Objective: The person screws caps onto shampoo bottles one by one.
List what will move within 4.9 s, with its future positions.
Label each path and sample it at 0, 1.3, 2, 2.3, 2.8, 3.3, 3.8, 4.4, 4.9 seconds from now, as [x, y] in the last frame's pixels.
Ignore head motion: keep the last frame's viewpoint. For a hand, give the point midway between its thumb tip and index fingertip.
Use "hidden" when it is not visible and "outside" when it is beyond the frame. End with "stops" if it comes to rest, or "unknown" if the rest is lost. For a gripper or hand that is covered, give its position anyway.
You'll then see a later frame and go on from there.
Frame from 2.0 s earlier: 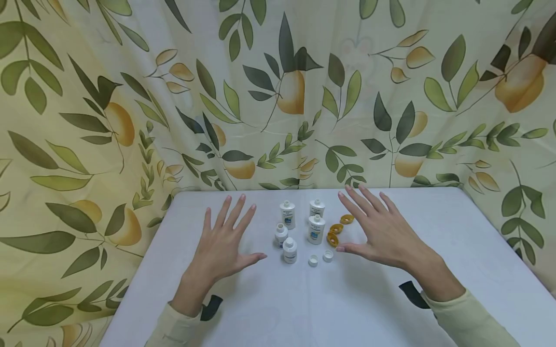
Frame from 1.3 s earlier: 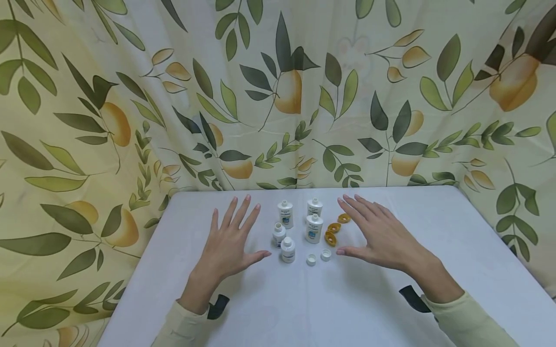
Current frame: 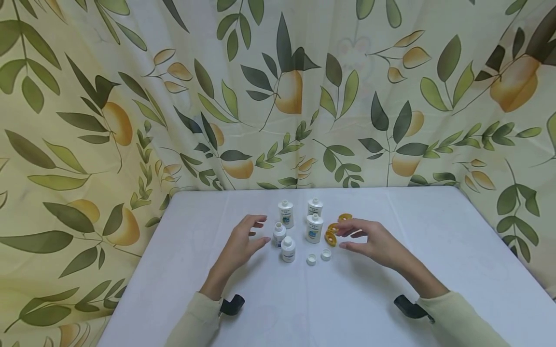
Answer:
small white bottle with blue label: [280, 234] [279, 233] [279, 232] [275, 230] [267, 227] [255, 226] [249, 224] [246, 221] [248, 218]
white screw cap: [326, 255] [326, 255] [326, 254] [326, 254] [326, 255] [327, 253] [325, 246] [325, 234] [325, 222]
left hand: [278, 228] [290, 233] [290, 233] [287, 232] [278, 228] [267, 225] [260, 224] [257, 221] [258, 218]
right hand: [347, 237] [337, 251] [336, 253] [335, 254] [335, 256] [336, 255] [333, 248] [334, 235] [333, 223]

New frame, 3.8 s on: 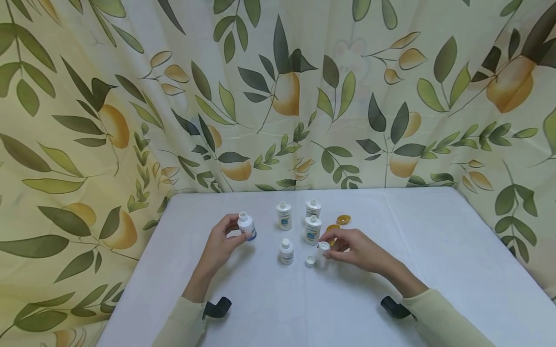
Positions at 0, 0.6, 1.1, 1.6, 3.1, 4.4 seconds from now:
small white bottle with blue label: [247, 226] [244, 223] [245, 220] [253, 218] [284, 224] [300, 227]
white screw cap: [323, 248] [323, 235] [323, 224] [322, 209] [315, 204] [305, 203]
left hand: [259, 226] [255, 223] [256, 220] [264, 218] [294, 222] [309, 223]
right hand: [331, 250] [332, 236] [331, 224] [333, 210] [325, 204] [315, 202]

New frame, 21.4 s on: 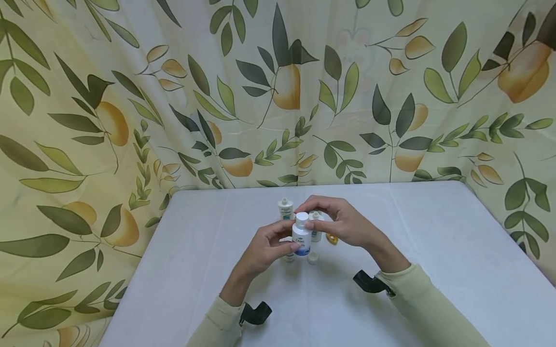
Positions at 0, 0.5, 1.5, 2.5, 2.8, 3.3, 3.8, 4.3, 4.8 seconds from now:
small white bottle with blue label: [301, 238] [302, 237] [301, 232] [299, 231] [300, 231] [299, 230] [298, 230] [293, 231] [291, 232]
left hand: [312, 235] [312, 233] [311, 229] [310, 228] [312, 228] [310, 229] [310, 228] [304, 228] [302, 229]

